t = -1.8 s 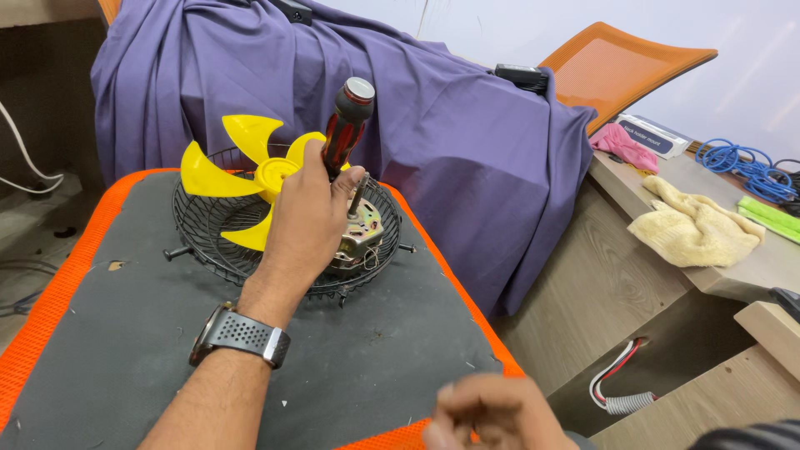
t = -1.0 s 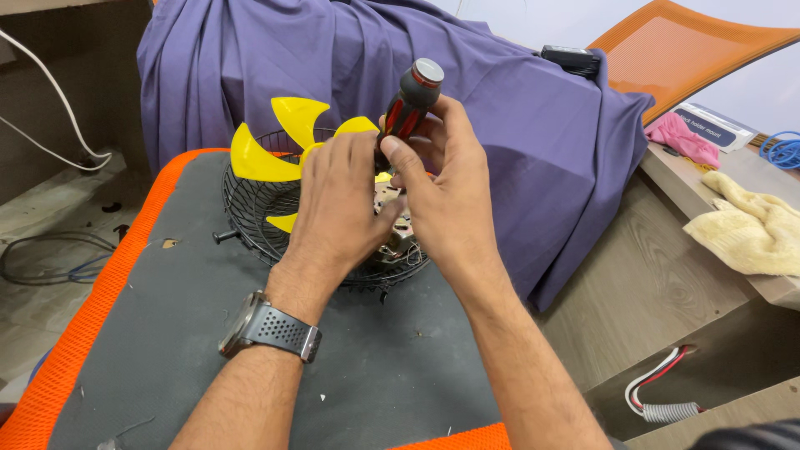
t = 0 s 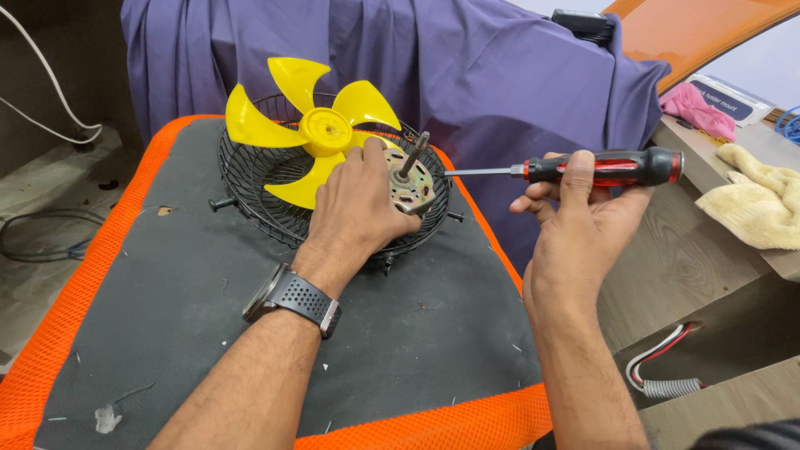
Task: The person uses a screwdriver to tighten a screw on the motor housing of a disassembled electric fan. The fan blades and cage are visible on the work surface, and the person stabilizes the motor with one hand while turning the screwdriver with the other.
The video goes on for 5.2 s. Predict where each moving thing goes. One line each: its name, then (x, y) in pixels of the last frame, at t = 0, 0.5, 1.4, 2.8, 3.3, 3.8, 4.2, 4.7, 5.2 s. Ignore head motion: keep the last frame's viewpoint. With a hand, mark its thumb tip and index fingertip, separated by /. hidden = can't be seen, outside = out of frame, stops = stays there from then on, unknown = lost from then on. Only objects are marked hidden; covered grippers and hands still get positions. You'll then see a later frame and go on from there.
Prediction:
red and black screwdriver: (562, 169) (508, 159) (494, 151) (487, 141) (491, 152) (495, 162) (491, 155) (490, 156) (498, 165)
metal fan motor: (401, 185) (370, 162) (386, 177) (392, 185) stops
left hand: (413, 223)/(380, 156) (378, 200)/(363, 118) (410, 205)/(371, 141) (418, 210)/(377, 143) stops
right hand: (583, 152)/(612, 153) (525, 142)/(543, 136) (497, 128)/(539, 116) (491, 127)/(510, 96) (502, 136)/(530, 109) (504, 138)/(531, 132) (507, 143)/(524, 116) (516, 139)/(536, 110) (523, 147)/(541, 136)

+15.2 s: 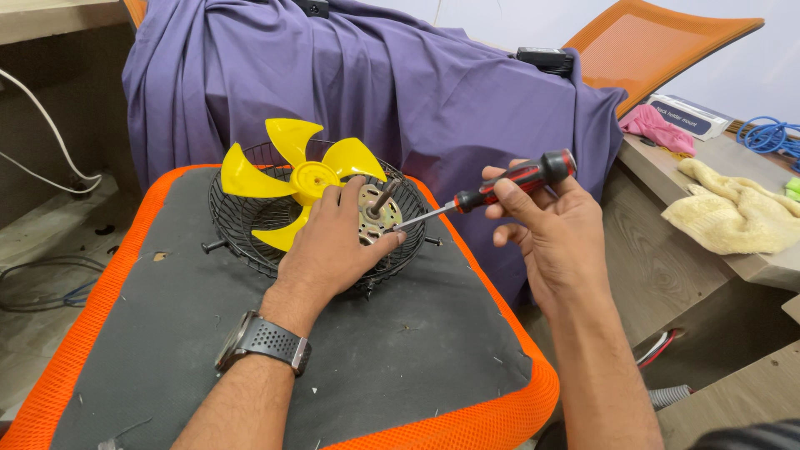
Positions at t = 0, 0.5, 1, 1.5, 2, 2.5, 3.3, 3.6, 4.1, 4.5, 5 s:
right hand: (501, 183)/(512, 167) (500, 187)/(515, 164) (498, 188)/(518, 166) (503, 183)/(522, 166) (504, 180)/(512, 172) (508, 179)/(528, 170) (504, 180)/(518, 171) (503, 184)/(516, 170) (500, 182)/(517, 171) (500, 185)/(514, 170) (504, 182)/(518, 164)

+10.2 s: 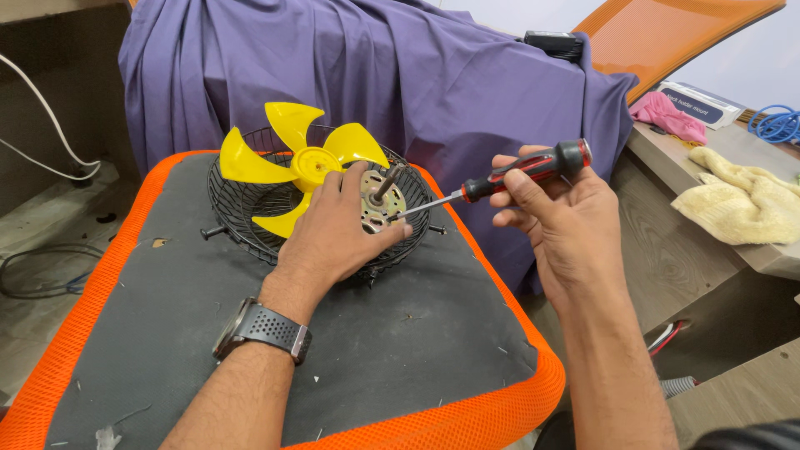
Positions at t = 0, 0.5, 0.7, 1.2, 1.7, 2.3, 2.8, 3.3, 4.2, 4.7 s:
red and black screwdriver: (488, 185) (501, 172) (474, 160) (444, 153) (443, 149) (447, 155) (441, 148) (447, 150) (448, 155) (454, 164)
left hand: (405, 234)/(356, 161) (377, 243)/(350, 170) (363, 206)/(353, 171) (357, 199)/(355, 183) (370, 195)/(359, 183) (347, 187)/(347, 175) (370, 194)/(363, 180) (370, 195)/(367, 178) (344, 160)/(345, 147) (380, 209)/(375, 174)
right hand: (509, 171)/(523, 153) (531, 153)/(544, 141) (506, 142)/(521, 128) (469, 136)/(487, 123) (463, 131)/(483, 116) (469, 135)/(490, 120) (458, 125)/(482, 108) (464, 136)/(485, 108) (470, 142)/(492, 117) (467, 146)/(489, 132)

